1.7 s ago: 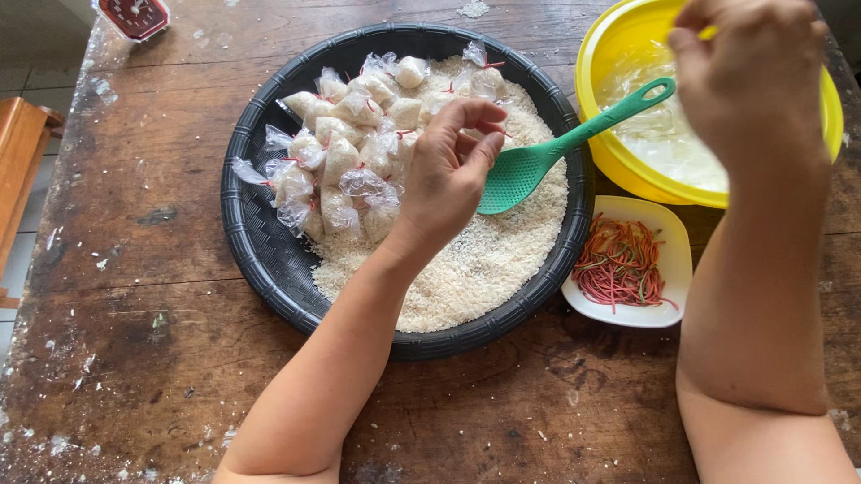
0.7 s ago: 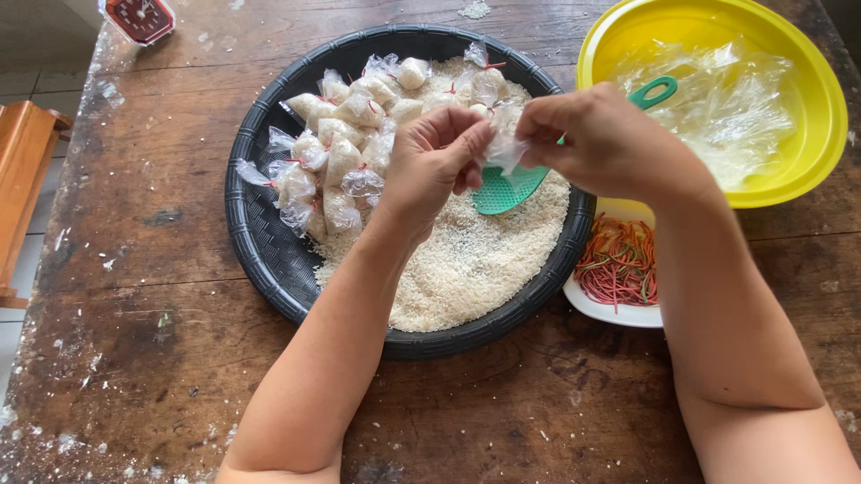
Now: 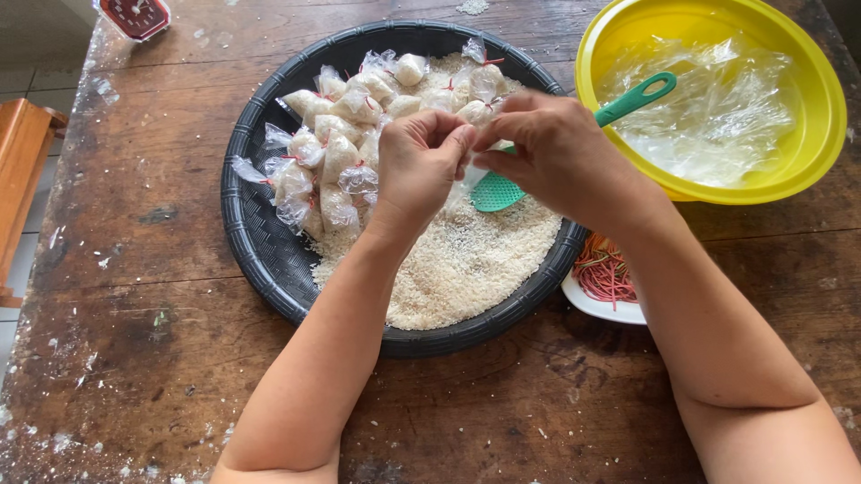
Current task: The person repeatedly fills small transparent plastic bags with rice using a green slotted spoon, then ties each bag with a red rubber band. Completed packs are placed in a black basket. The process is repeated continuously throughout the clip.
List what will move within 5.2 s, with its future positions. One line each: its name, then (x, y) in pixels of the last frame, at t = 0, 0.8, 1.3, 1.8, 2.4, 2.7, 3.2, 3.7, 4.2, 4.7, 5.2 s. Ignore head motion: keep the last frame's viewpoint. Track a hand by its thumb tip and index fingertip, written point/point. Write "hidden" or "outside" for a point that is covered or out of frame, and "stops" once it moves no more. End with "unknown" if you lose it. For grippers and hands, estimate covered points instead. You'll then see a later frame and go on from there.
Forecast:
green slotted spoon: (511, 186) (510, 166) (606, 121) (620, 100) (553, 159) (593, 138) (600, 105) (492, 196) (603, 123) (593, 144) (507, 210)
small clear plastic bag: (472, 164) (459, 124) (474, 166) (470, 176) (478, 173) (467, 170) (466, 168) (461, 157) (469, 171) stops
left hand: (472, 127)/(475, 134) (439, 92)/(439, 100) (468, 128)/(474, 128) (467, 138)/(472, 143) (477, 143)/(472, 149) (468, 131)/(468, 133) (466, 129)/(469, 139) (462, 120)/(463, 125) (471, 130)/(475, 133) stops
right hand: (476, 162)/(474, 152) (510, 182)/(506, 162) (630, 139)/(624, 99) (633, 119)/(635, 101) (561, 170)/(562, 153) (609, 149)/(604, 123) (613, 131)/(614, 102) (505, 206)/(494, 192) (626, 142)/(628, 102) (612, 155)/(615, 133) (525, 215)/(511, 201)

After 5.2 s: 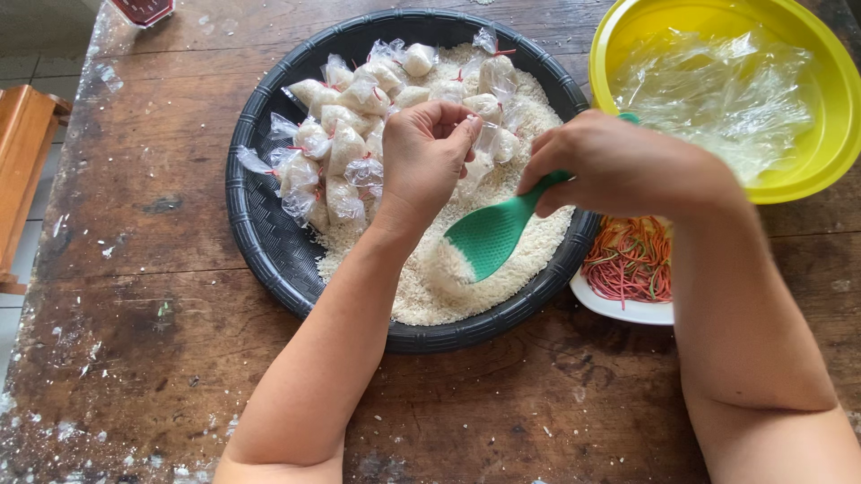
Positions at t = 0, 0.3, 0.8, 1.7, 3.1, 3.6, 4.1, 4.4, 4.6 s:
green slotted spoon: (522, 206) (607, 139) (619, 124) (548, 167) stops
small clear plastic bag: (478, 159) (478, 165) (481, 157) (503, 174) (497, 162) (503, 141) (502, 130) (510, 138) (503, 130)
left hand: (479, 118)/(480, 122) (479, 121)/(481, 127) (475, 119)/(474, 104) (501, 106)/(493, 92) (519, 143)/(517, 137) (498, 117)/(501, 111) (486, 105)/(488, 114) (492, 107)/(493, 107) (483, 103)/(486, 113)
right hand: (536, 211)/(522, 196) (625, 160)/(617, 125) (628, 140)/(634, 118) (509, 144)/(530, 149) (508, 132)/(507, 129) (506, 148)/(495, 79) (487, 153)/(491, 77) (510, 115)/(515, 64) (491, 144)/(506, 71)

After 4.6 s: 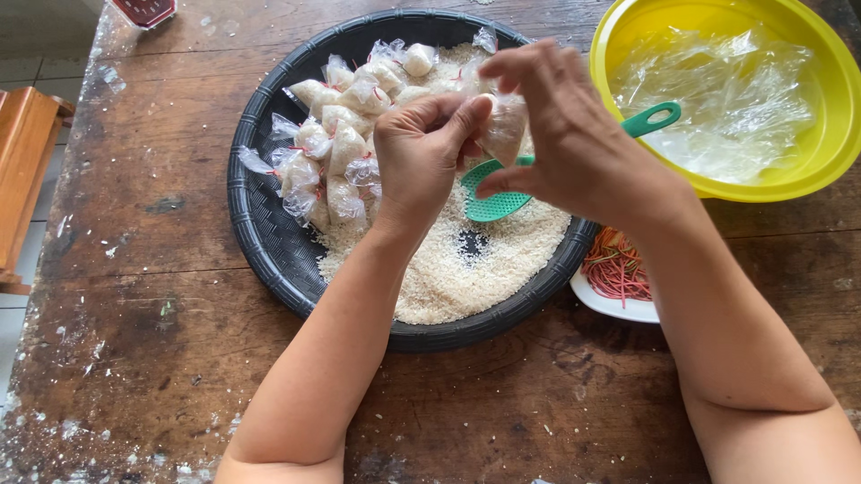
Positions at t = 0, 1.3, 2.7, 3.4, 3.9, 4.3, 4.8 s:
small clear plastic bag: (502, 129) (508, 142) (558, 114) (515, 146) (510, 153) (513, 146) (493, 135)
red rubber band: hidden hidden hidden (502, 126) (500, 136) (515, 123) (525, 99)
left hand: (482, 102)/(485, 112) (495, 119)/(505, 109) (624, 243)/(643, 244) (506, 133)/(506, 126) (508, 142)/(511, 132) (509, 131)/(507, 133) (488, 117)/(487, 128)
right hand: (490, 144)/(505, 71) (502, 142)/(506, 131) (551, 88)/(565, 86) (513, 126)/(520, 119) (509, 128)/(514, 125) (518, 112)/(515, 94) (563, 74)/(567, 77)

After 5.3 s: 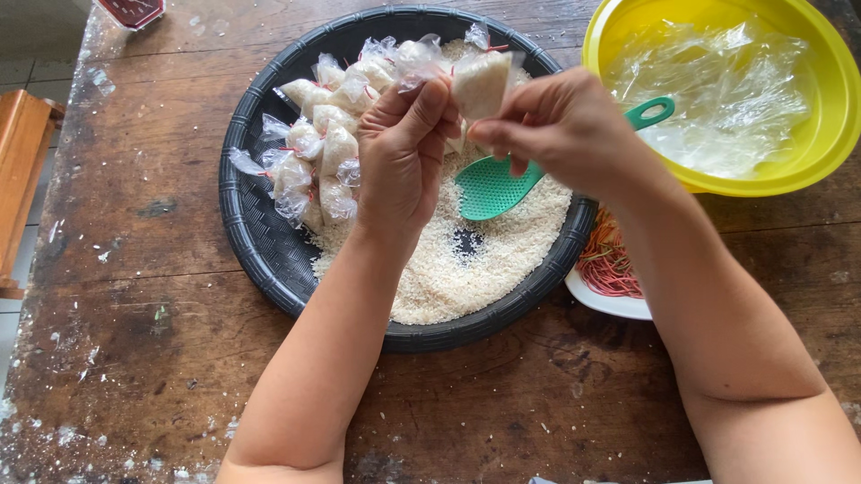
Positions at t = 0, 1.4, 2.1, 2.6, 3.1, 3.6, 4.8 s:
small clear plastic bag: (474, 81) (515, 138) (501, 133) (506, 139) (516, 139) (499, 147) (482, 138)
red rubber band: (457, 108) (507, 106) (500, 105) (504, 106) (504, 115) (505, 110) (481, 99)
left hand: (429, 92)/(437, 89) (497, 115)/(496, 108) (483, 112)/(463, 105) (495, 112)/(473, 110) (505, 126)/(500, 113) (499, 117)/(502, 106) (480, 105)/(483, 95)
right hand: (483, 134)/(483, 141) (534, 102)/(544, 90) (522, 107)/(522, 73) (516, 105)/(507, 87) (515, 109)/(510, 98) (509, 129)/(518, 80) (495, 128)/(500, 123)

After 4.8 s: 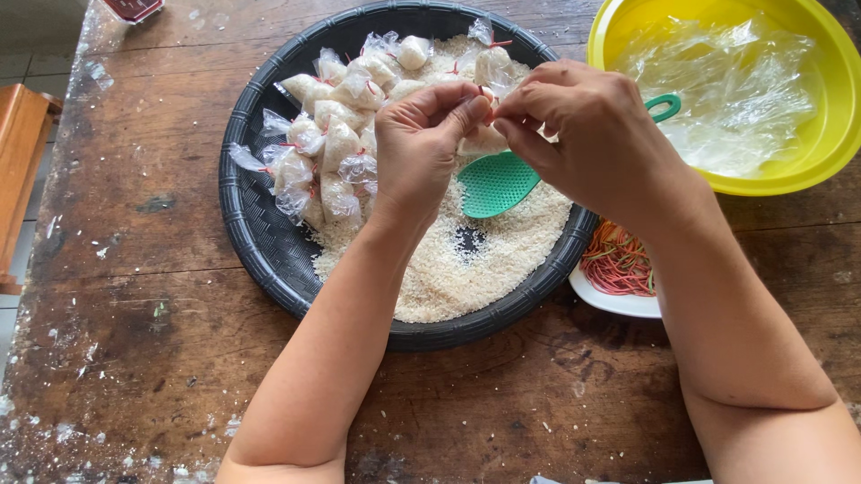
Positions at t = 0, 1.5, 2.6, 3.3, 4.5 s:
small clear plastic bag: (484, 134) (493, 143) (531, 100) stops
left hand: (483, 101)/(486, 91) (488, 105)/(494, 98) (477, 95)/(468, 60) (490, 97)/(491, 74) (483, 78)/(481, 104)
right hand: (498, 124)/(503, 119) (490, 109)/(508, 100) (684, 56)/(684, 49) (731, 4)/(716, 1) (507, 102)/(529, 105)

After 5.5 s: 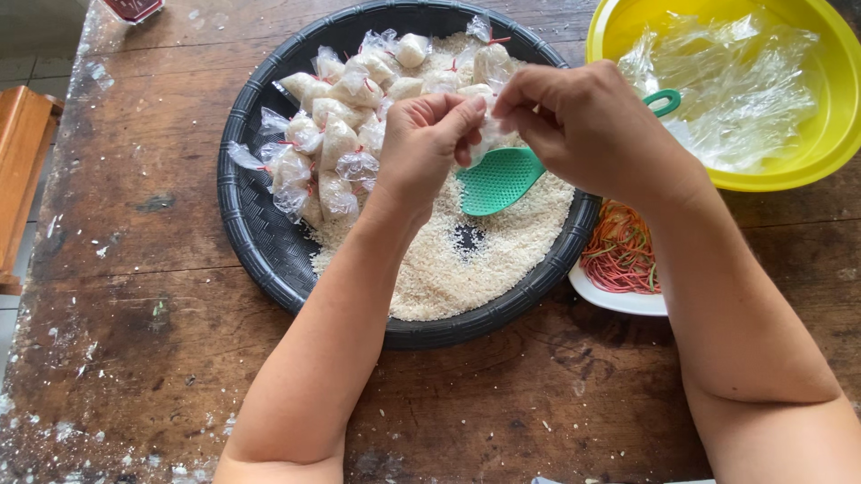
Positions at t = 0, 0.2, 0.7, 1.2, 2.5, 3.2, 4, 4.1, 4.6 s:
green slotted spoon: (533, 167) (533, 167) (542, 168) (401, 271) (609, 114) (616, 121) (595, 134) (616, 127) (596, 80)
small clear plastic bag: (490, 132) (491, 165) (445, 75) (417, 56) (466, 130) (464, 137) (455, 135) (461, 138) (484, 144)
left hand: (482, 102)/(484, 125) (497, 129)/(495, 144) (424, 58)/(429, 74) (396, 44)/(399, 70) (459, 103)/(453, 128) (454, 109)/(458, 137) (443, 102)/(445, 128) (448, 102)/(447, 133) (462, 117)/(469, 145)
right hand: (510, 118)/(500, 115) (501, 135)/(498, 127) (546, 180)/(540, 170) (445, 276)/(439, 268) (609, 145)/(603, 100) (620, 147)/(618, 117) (588, 156)/(582, 125) (628, 158)/(623, 126) (594, 110)/(600, 69)

